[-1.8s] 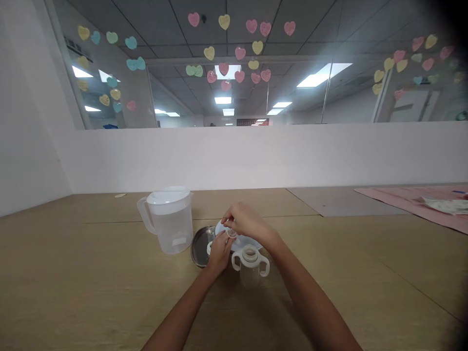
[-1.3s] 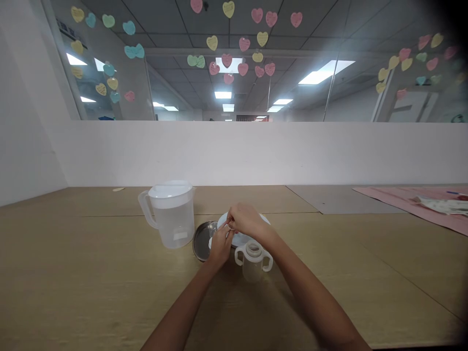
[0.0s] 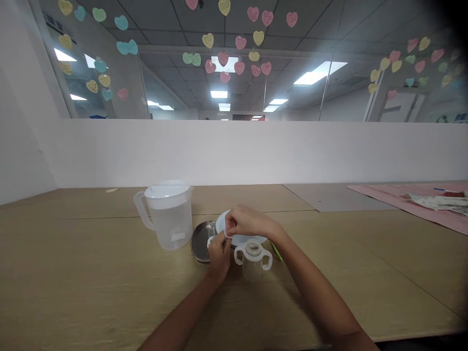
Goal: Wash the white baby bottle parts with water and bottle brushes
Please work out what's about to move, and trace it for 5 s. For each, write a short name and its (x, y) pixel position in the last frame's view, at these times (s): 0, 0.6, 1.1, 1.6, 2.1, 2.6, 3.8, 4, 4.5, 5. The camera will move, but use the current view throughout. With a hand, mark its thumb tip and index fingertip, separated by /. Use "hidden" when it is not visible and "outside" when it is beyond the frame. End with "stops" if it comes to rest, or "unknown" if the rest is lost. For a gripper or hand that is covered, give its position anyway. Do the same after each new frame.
clear straw with round disc top: (227, 234) (225, 227) (224, 227) (221, 223) (219, 219) (222, 220) (242, 203) (244, 214) (244, 215) (249, 225)
white bottle collar with nipple: (210, 242) hidden hidden hidden hidden hidden (212, 234) (215, 234) (217, 230) (228, 233)
right hand: (232, 233)/(232, 233) (219, 209)/(223, 212) (216, 222)/(225, 225) (268, 193)/(252, 194) (251, 209)/(249, 209) (225, 225)/(224, 223) (242, 205)/(243, 204) (247, 218)/(247, 218) (244, 217)/(243, 216) (248, 231)/(242, 220)

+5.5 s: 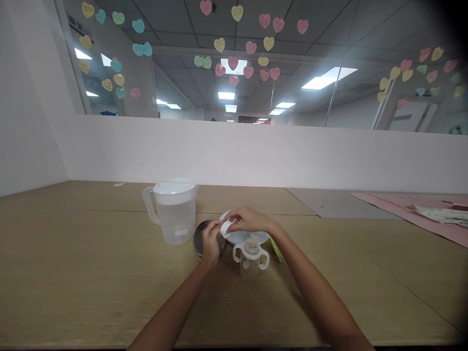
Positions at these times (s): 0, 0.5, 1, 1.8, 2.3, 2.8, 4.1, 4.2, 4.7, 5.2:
white bottle collar with nipple: (227, 227) (229, 223) (227, 222) (228, 229) (229, 225) (226, 222) (252, 245) stops
left hand: (220, 224)/(225, 225) (225, 224)/(226, 218) (222, 225)/(223, 220) (232, 231)/(228, 221) (231, 232)/(226, 218) (228, 227)/(226, 215) (260, 263)/(252, 235) (259, 263)/(252, 237) (258, 260)/(250, 233) (258, 262)/(248, 240)
right hand: (230, 232)/(225, 225) (226, 225)/(233, 223) (235, 224)/(231, 218) (224, 219)/(237, 226) (228, 218)/(240, 221) (231, 219)/(233, 219) (258, 238)/(247, 239) (259, 240)/(248, 243) (255, 233)/(252, 224) (253, 226)/(254, 222)

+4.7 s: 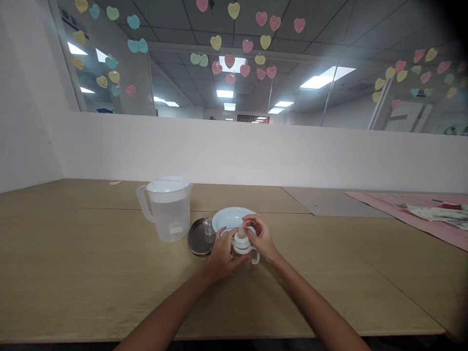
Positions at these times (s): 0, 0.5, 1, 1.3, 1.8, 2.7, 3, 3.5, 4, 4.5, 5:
clear dome bottle cap: (208, 228) (208, 228) (208, 228) (208, 228) (208, 228) (208, 228) (208, 228) (208, 228) (208, 228) (240, 234) (236, 236)
left hand: (249, 257)/(242, 231) (249, 258)/(240, 238) (247, 256)/(238, 239) (246, 257)/(236, 235) (248, 256)/(242, 235) (246, 256)/(234, 236) (242, 254)/(234, 238) (221, 232)/(220, 219) (209, 226)/(205, 221) (240, 242)/(243, 227) (238, 240)/(241, 227)
right hand: (247, 230)/(244, 222) (245, 224)/(246, 220) (243, 245)/(241, 232) (247, 240)/(241, 227) (249, 246)/(246, 235) (244, 243)/(235, 225) (237, 242)/(243, 237) (235, 244)/(243, 239) (232, 259)/(237, 228) (237, 250)/(244, 219) (233, 248)/(239, 223)

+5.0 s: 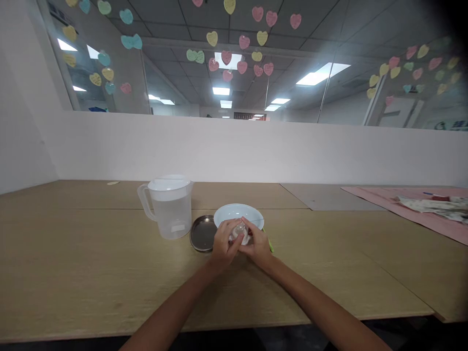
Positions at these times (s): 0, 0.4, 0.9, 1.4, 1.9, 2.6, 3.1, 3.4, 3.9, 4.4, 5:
clear straw with round disc top: hidden hidden hidden hidden hidden hidden hidden hidden (258, 213) (250, 219) (250, 220)
white bottle collar with nipple: (240, 237) (240, 237) (239, 238) (242, 236) (241, 236) (241, 236) (245, 237) (250, 238) (272, 206) (260, 213) (259, 215)
clear dome bottle cap: (239, 231) (240, 229) (242, 229) (256, 217) (250, 225) hidden hidden hidden hidden hidden hidden
left hand: (241, 234)/(243, 222) (235, 240)/(224, 212) (246, 247)/(240, 225) (247, 247)/(242, 221) (247, 248)/(238, 218) (245, 250)/(237, 218) (247, 249)/(232, 213) (248, 249)/(241, 219) (248, 249)/(245, 228) stops
right hand: (236, 242)/(241, 218) (243, 240)/(248, 215) (243, 235)/(243, 218) (255, 221)/(253, 207) (250, 225)/(245, 228) (242, 237)/(242, 230) (253, 232)/(246, 216) (258, 254)/(241, 232) (266, 211)/(262, 206) (256, 219)/(258, 205) (256, 217)/(260, 205)

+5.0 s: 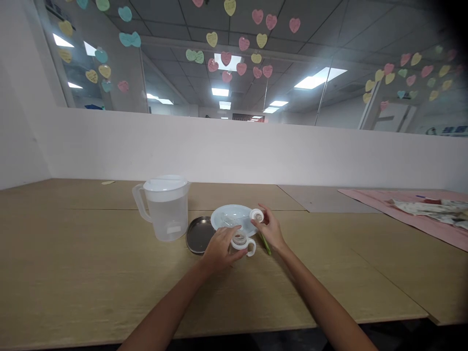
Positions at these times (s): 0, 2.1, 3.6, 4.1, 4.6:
white bottle collar with nipple: (257, 216) (245, 226) stops
translucent water pitcher with lid: (167, 209) (165, 205) (194, 199) (188, 197) (168, 206)
left hand: (245, 251)/(242, 228) (184, 210)/(145, 209) (200, 218)/(171, 200) (198, 216)/(169, 201) (185, 210)/(150, 209)
right hand: (253, 219)/(258, 206) (254, 221)/(251, 218) (240, 240)/(247, 250) (241, 241)/(248, 249) (269, 219)/(267, 224)

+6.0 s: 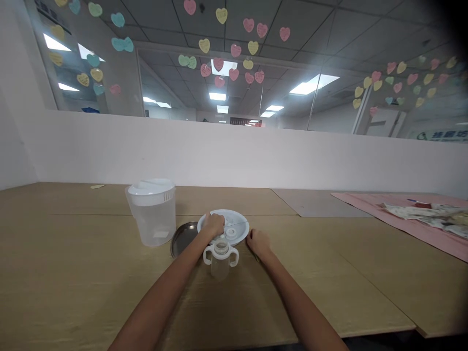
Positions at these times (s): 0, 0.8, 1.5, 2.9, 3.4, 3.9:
clear straw with round disc top: hidden (212, 218) (216, 214) (214, 223) (207, 217) (189, 210)
yellow sponge brush with green handle: (251, 237) (238, 215) (234, 212) (231, 217) (226, 222) (234, 214)
left hand: (222, 229)/(223, 227) (212, 217)/(216, 215) (213, 215)/(214, 213) (215, 215)/(214, 227) (208, 213)/(209, 211) (190, 210)/(189, 212)
right hand: (248, 234)/(251, 238) (248, 224)/(244, 217) (247, 226)/(241, 216) (245, 229)/(239, 220) (241, 230)/(236, 226) (252, 228)/(246, 219)

